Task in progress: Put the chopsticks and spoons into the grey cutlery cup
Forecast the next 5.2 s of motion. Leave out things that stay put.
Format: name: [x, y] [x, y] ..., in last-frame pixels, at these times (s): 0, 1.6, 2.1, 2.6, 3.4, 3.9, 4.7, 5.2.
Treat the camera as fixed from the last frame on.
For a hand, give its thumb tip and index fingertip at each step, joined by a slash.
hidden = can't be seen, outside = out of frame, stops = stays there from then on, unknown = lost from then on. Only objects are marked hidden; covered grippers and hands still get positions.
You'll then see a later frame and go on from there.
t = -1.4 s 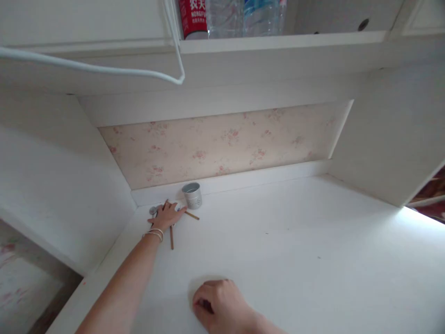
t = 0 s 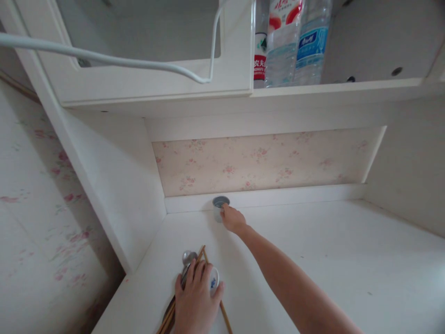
grey cutlery cup: [220, 208] [256, 274] [256, 274] [256, 274] [256, 274] [256, 274] [268, 279] [268, 280]
metal spoon with oval bowl: [191, 260] [188, 271] stops
metal spoon with small round bowl: [186, 260] [183, 274] stops
wooden chopstick: [171, 308] [161, 329] stops
wooden chopstick: [173, 314] outside stops
left hand: [219, 287]/[217, 268] [247, 295]/[242, 296] unknown
right hand: [222, 213]/[223, 209] [276, 279]/[278, 295] [275, 283]/[279, 301] [277, 282]/[278, 299] [280, 285]/[272, 287] [278, 298]/[277, 265] [271, 309]/[273, 269] [271, 310]/[273, 272]

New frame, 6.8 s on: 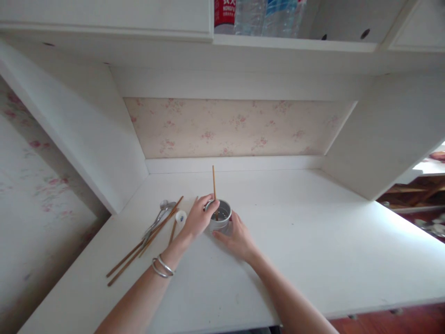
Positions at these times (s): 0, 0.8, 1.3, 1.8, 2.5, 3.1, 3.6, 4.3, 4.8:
wooden chopstick: [214, 190] [218, 191] [220, 191] [221, 191] [221, 194] stops
wooden chopstick: [186, 228] [186, 228] [184, 231] [190, 203] [239, 171] [228, 195] stops

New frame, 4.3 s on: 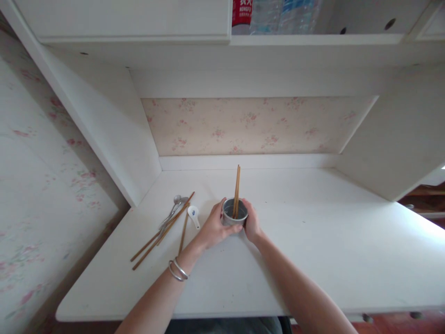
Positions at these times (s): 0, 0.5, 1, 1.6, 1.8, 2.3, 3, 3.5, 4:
wooden chopstick: [176, 218] [176, 218] [180, 210] [198, 176] [216, 168] [231, 186] [221, 170] [223, 170] [234, 190]
left hand: [241, 228]/[229, 200] [178, 215]/[177, 219] [181, 213]/[178, 217] [204, 183]/[204, 178] [223, 171]/[220, 172] [234, 190]/[234, 192] [226, 171]/[226, 171] [230, 175]/[224, 170] [237, 193]/[234, 185]

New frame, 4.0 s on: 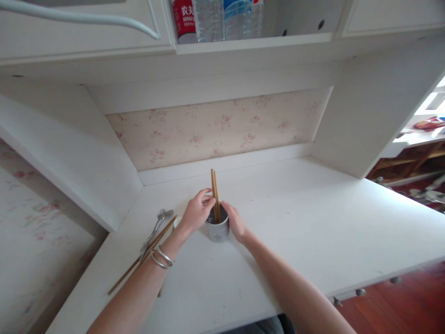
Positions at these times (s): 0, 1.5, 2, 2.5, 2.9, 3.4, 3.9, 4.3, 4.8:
grey cutlery cup: [218, 224] [215, 220] [214, 220] [212, 234] [214, 226] stops
wooden chopstick: [143, 254] [143, 254] [143, 261] [159, 226] [197, 172] [225, 195] [218, 200] stops
left hand: [216, 198]/[213, 190] [221, 227]/[210, 206] [218, 229]/[209, 206] [218, 226]/[215, 210] [217, 226]/[210, 207] [220, 229]/[212, 207] [221, 234]/[212, 206] [190, 227]/[189, 216] [155, 251]/[159, 254]
right hand: [224, 202]/[214, 207] [158, 238]/[159, 238] [163, 243]/[161, 244] [162, 211]/[163, 213] [203, 166]/[204, 155] [226, 190]/[228, 183] [219, 199]/[216, 202] [216, 201]/[214, 207] [218, 200]/[215, 210]

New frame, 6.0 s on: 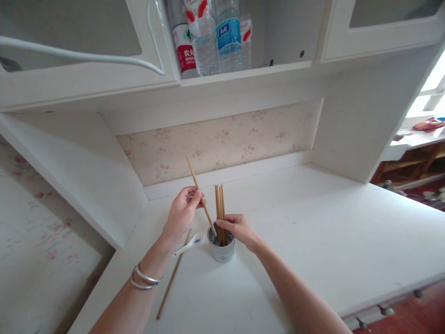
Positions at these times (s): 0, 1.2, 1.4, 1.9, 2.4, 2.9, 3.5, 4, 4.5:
wooden chopstick: [201, 196] [215, 216] [214, 215] [212, 210] [214, 211] [214, 210] [213, 210] [218, 215] [218, 216]
wooden chopstick: [174, 273] [174, 273] [174, 273] [174, 273] [174, 273] [169, 274] [172, 223] [234, 202] [222, 215]
left hand: [202, 191]/[202, 192] [224, 254]/[211, 220] [230, 255]/[219, 225] [225, 256]/[224, 237] [219, 255]/[221, 239] unknown
right hand: [218, 222]/[218, 228] [219, 216]/[216, 219] [222, 205]/[221, 203] [169, 248]/[169, 251] [181, 246]/[178, 247] [182, 255]/[178, 255] [169, 211]/[165, 210] [237, 195]/[239, 189] [222, 213]/[220, 208]

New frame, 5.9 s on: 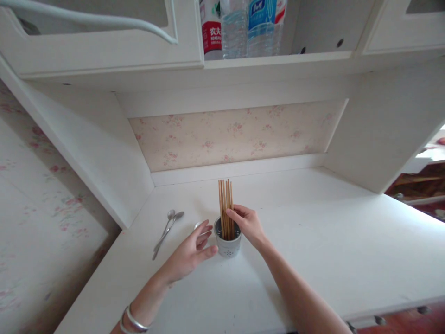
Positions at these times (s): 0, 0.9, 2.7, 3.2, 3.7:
metal spoon with oval bowl: [171, 226] [176, 210] [220, 216] [222, 215] hidden
metal spoon with small round bowl: [163, 236] [163, 236] [163, 236] [156, 238] [201, 220]
wooden chopstick: [223, 210] [223, 210] [224, 206] [226, 207] [221, 192]
wooden chopstick: [225, 210] [225, 210] [226, 206] [229, 207] [223, 192]
wooden chopstick: [221, 210] [221, 210] [223, 206] [225, 207] [218, 192]
wooden chopstick: [229, 210] [229, 210] [230, 206] [233, 207] [228, 193]
wooden chopstick: [227, 210] [227, 210] [229, 206] [231, 207] [225, 193]
wooden chopstick: [232, 210] [233, 210] [230, 207] [232, 207] [227, 193]
left hand: [216, 245]/[212, 221] [176, 215]/[176, 218] [236, 243]/[224, 220] [238, 243]/[223, 221] [233, 242]/[225, 219]
right hand: [228, 210]/[225, 211] [230, 210]/[226, 211] [159, 230]/[163, 226] [150, 232]/[154, 233] [206, 207]/[201, 205]

